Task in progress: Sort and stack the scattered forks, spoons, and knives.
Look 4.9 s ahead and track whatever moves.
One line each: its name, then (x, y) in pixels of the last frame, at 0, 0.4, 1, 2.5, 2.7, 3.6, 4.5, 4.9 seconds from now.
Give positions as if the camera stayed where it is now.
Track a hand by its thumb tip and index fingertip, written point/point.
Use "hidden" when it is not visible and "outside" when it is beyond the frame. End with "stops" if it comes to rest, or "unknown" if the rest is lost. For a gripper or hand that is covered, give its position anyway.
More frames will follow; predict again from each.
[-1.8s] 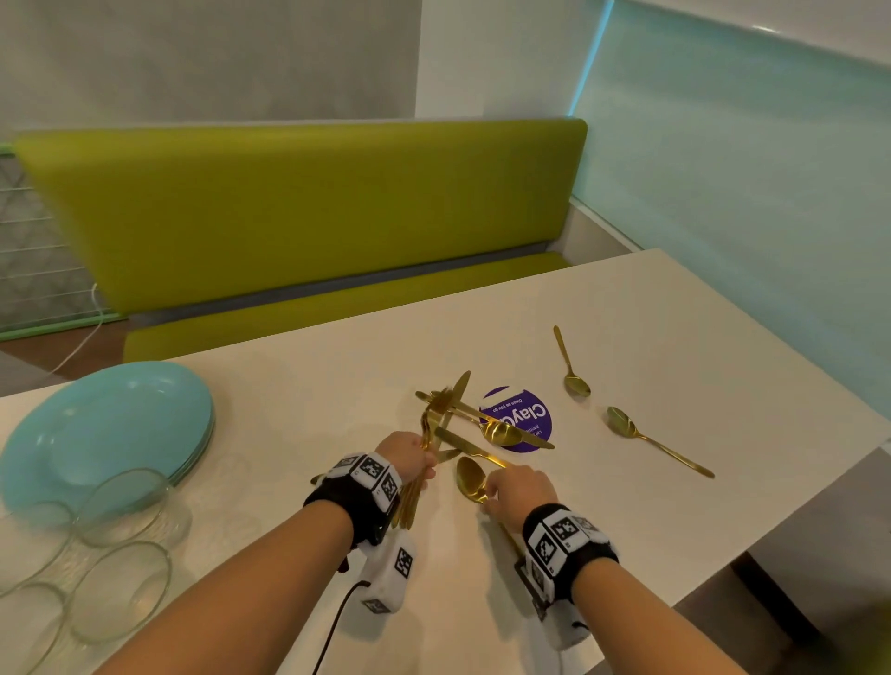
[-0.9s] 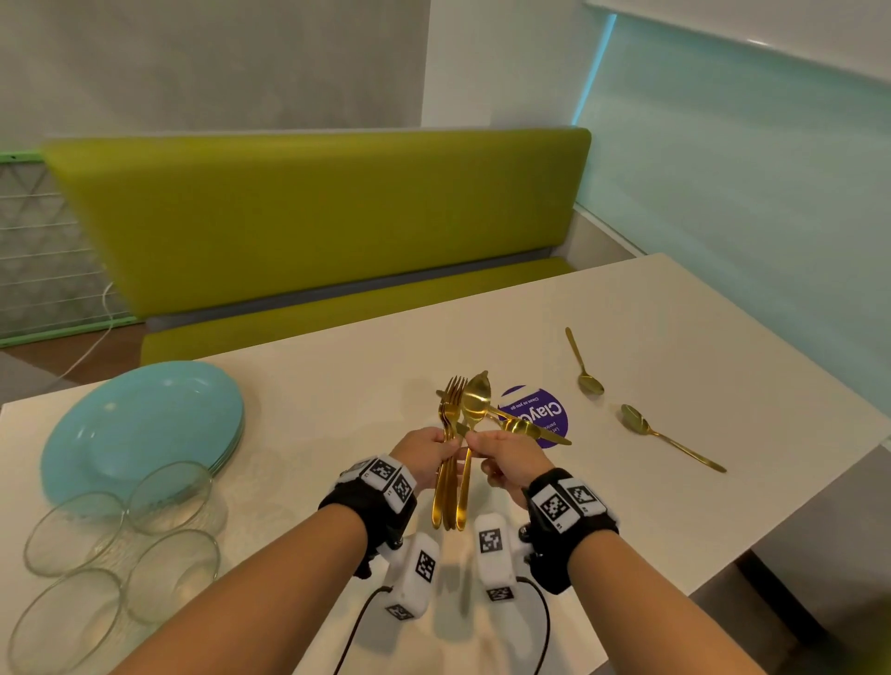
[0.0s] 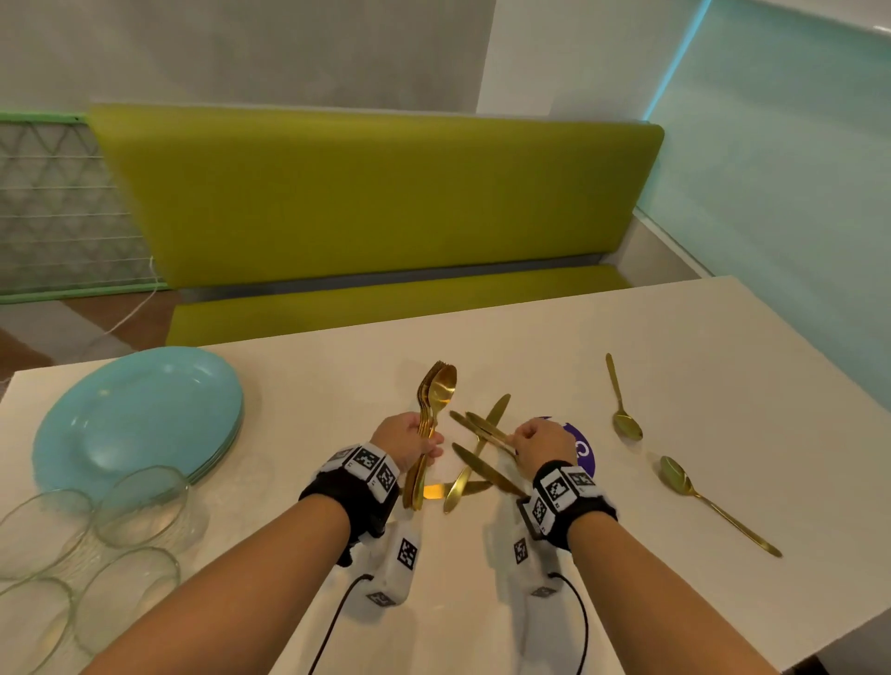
bunch of gold forks and spoons: (426, 431) (422, 424) (449, 425) (485, 390) (485, 393) (490, 399) (526, 437) (541, 436)
gold spoon: (501, 444) (499, 440) (471, 408) hidden hidden hidden hidden hidden
gold spoon: (620, 402) (620, 402) (620, 402) (618, 385) (613, 386) (537, 417) (537, 425) (553, 424)
left hand: (436, 438)/(437, 426) (430, 432)/(430, 422) (454, 447)/(462, 429) (495, 395)/(498, 389) (493, 396)/(495, 391) (500, 405)/(498, 395) (537, 455)/(544, 443) (553, 453)/(559, 441)
right hand: (520, 431)/(515, 437) (504, 441)/(504, 445) (477, 420)/(472, 417) (619, 401)/(625, 404) (620, 401)/(617, 407) (537, 410)/(528, 404) (536, 453)/(542, 449) (559, 490)/(575, 472)

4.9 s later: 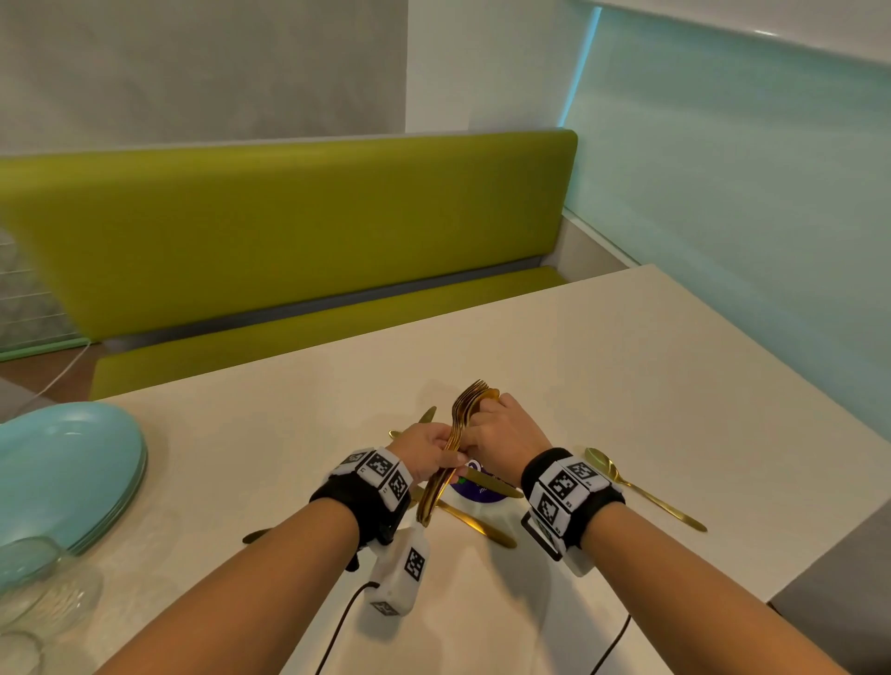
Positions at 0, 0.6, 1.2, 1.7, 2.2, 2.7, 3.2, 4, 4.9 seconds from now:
bunch of gold forks and spoons: (451, 445) (448, 441) (470, 439) (457, 449) (362, 558) outside outside outside outside
gold spoon: (640, 490) (635, 487) (619, 466) (485, 441) (342, 600) hidden hidden hidden hidden
left hand: (463, 461)/(469, 448) (464, 443)/(464, 437) (487, 444)/(488, 436) (470, 460)/(474, 442) (365, 589)/(375, 550) outside outside outside (229, 624)/(240, 578)
right hand: (474, 498)/(485, 477) (588, 449)/(601, 446) (624, 468)/(617, 478) (484, 435)/(480, 436) (370, 556)/(368, 563) outside outside outside (353, 626)/(373, 607)

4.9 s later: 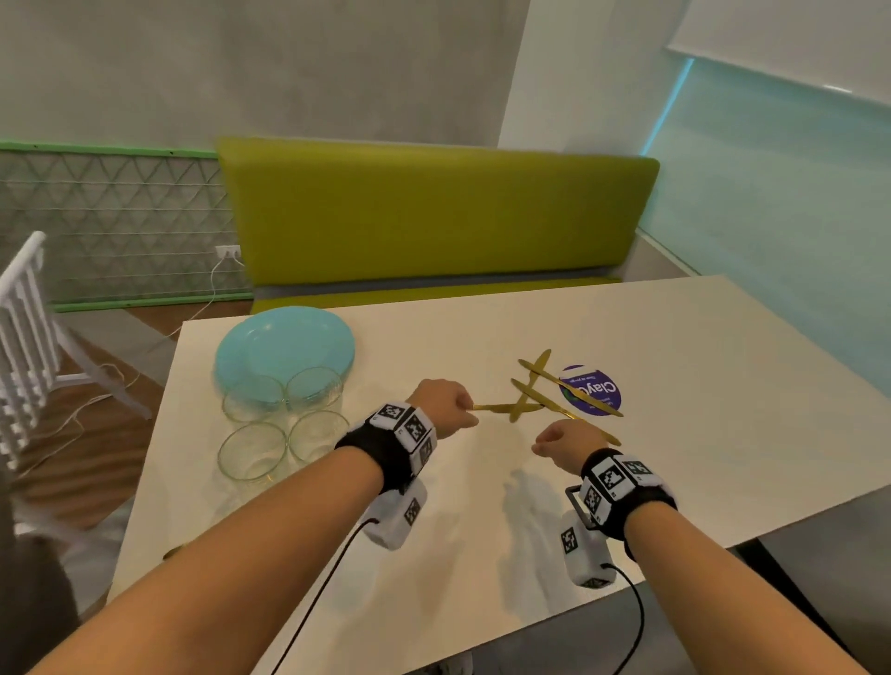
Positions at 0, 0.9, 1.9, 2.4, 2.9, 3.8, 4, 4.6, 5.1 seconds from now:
gold knife: (571, 388) (556, 380) (501, 361) (500, 355) (493, 351) (486, 350) (472, 350) stops
gold knife: (564, 411) (564, 411) (564, 411) (563, 416) (543, 363) (490, 345) hidden hidden hidden
gold knife: (530, 385) (530, 385) (530, 385) (530, 385) (530, 385) (530, 385) (530, 385) (526, 391) (489, 367)
left hand: (476, 413)/(468, 400) (499, 343)/(495, 342) (494, 367)/(494, 373) (498, 362)/(502, 369) (496, 352)/(498, 358) (484, 354)/(496, 358) (469, 355)/(479, 357) (465, 354)/(472, 360) (476, 359)/(475, 358)
right hand: (533, 444)/(540, 442) (556, 372)/(557, 381) (572, 373)/(566, 374) (578, 417)/(575, 422) (548, 374)/(540, 381) (488, 359)/(483, 364) (503, 353)/(499, 360) (525, 386)/(535, 390) (496, 360)/(494, 374)

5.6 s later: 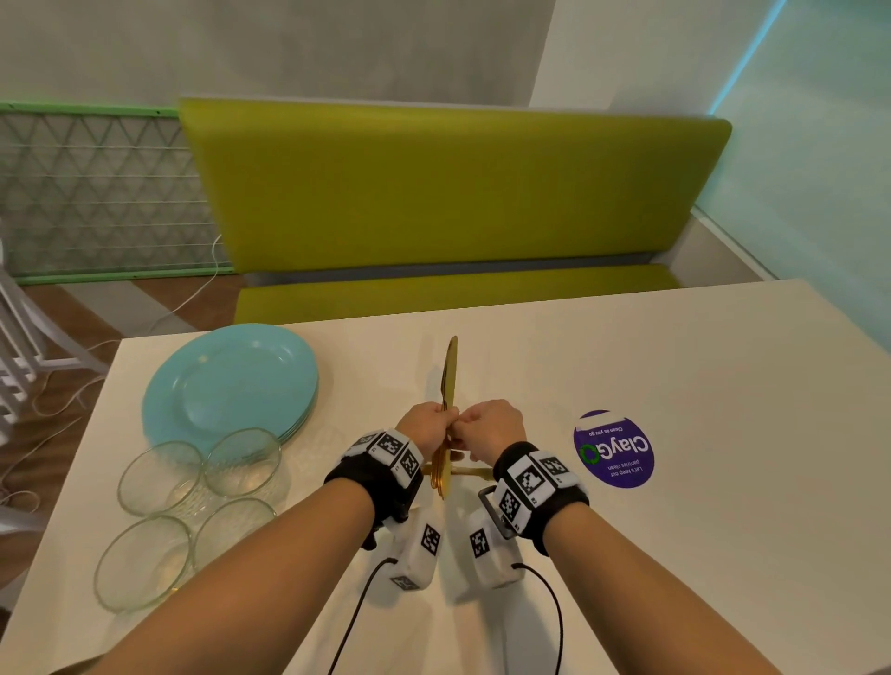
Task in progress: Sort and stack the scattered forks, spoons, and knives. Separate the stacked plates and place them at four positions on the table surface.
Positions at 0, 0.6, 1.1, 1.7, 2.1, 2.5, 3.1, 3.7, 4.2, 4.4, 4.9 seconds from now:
gold knife: (447, 412) (385, 410) (384, 431) (449, 574) outside outside outside outside outside stops
gold knife: (480, 473) (476, 471) (473, 486) (487, 557) (508, 674) hidden hidden hidden hidden hidden hidden
left hand: (458, 409)/(464, 425) (393, 408)/(396, 413) (384, 446)/(391, 434) (462, 626)/(463, 607) outside outside outside outside (178, 608)/(211, 569) (198, 441)/(205, 419) (150, 391)/(126, 373)
right hand: (456, 420)/(454, 433) (469, 466)/(464, 469) (468, 485)/(462, 478) (466, 570)/(464, 562) outside outside outside outside (336, 572)/(342, 558) (329, 474)/(336, 468) (305, 401)/(334, 383)

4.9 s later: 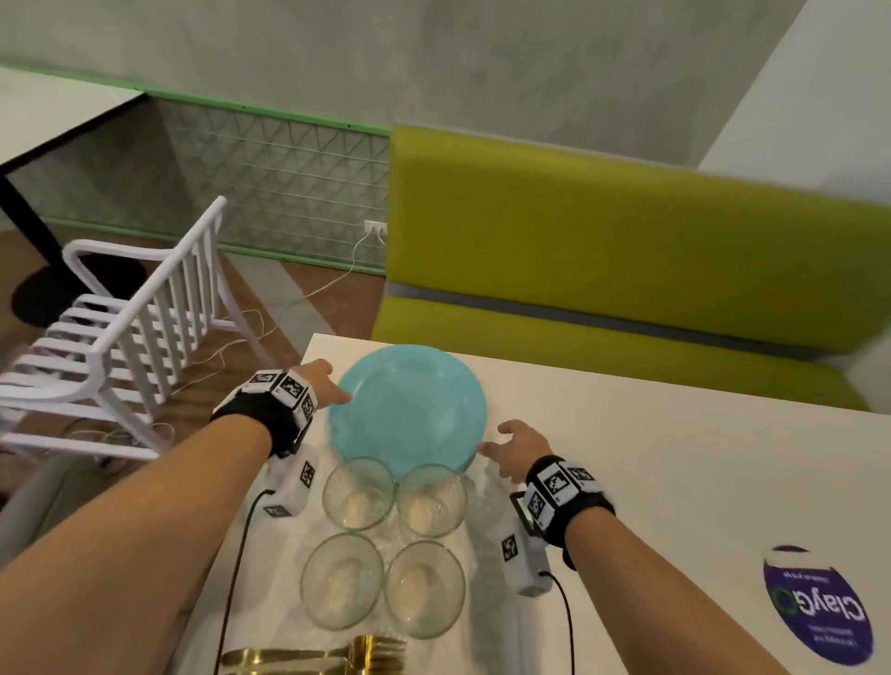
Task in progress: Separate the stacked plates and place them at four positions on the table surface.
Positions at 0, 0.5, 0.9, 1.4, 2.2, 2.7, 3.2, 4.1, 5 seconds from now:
turquoise plate: (408, 411) (412, 400) (450, 345) (568, 493) outside outside outside outside outside
turquoise plate: hidden hidden hidden (525, 601) (534, 559) (494, 515) (509, 558) (811, 649) outside
left hand: (349, 398)/(327, 373) (345, 422)/(339, 394) (369, 359)/(371, 333) (444, 465)/(451, 471) (455, 531)/(453, 519) (401, 500)/(401, 488) (417, 538)/(417, 521) (729, 593)/(708, 560) (730, 488)/(678, 475)
right hand: (476, 443)/(498, 428) (462, 438)/(484, 409) (507, 404)/(530, 369) (672, 640)/(699, 582) outside outside outside outside outside

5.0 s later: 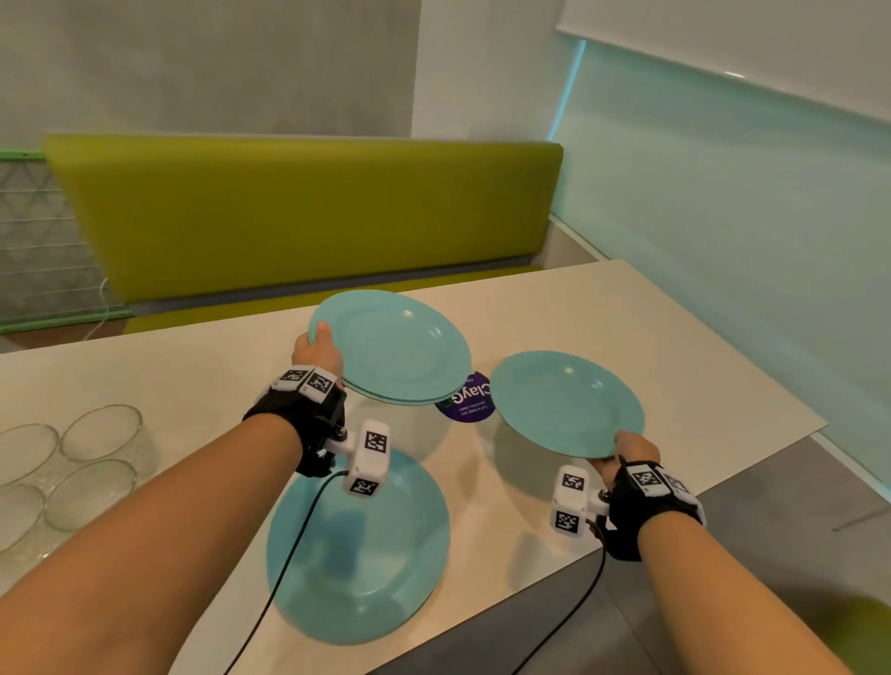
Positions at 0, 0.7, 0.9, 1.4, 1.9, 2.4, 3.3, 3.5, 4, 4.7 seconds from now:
turquoise plate: (567, 404) (579, 448) stops
turquoise plate: (390, 344) (413, 350) (420, 355) (448, 371) (454, 370) (459, 353) (433, 362) (439, 368) (463, 364) (494, 327)
turquoise plate: hidden hidden hidden hidden (384, 335) (311, 355) (293, 362) (298, 361) (306, 355) (311, 351)
left hand: (318, 321)/(311, 335) (340, 328)/(332, 341) (350, 333)/(344, 345) (371, 334)/(376, 355) (349, 335)/(359, 347) (287, 364)/(268, 370) (274, 379)/(272, 386) (279, 380)/(276, 386) (288, 379)/(273, 390) (310, 331)/(299, 342)
right hand: (610, 445)/(613, 434) (611, 481)/(615, 483) (603, 479)/(610, 492) (552, 385)/(563, 397) (515, 367)/(510, 374) (513, 358)/(511, 366) (482, 367)/(482, 375) (486, 370)/(486, 377) (507, 367)/(505, 375) (509, 343)/(519, 352)

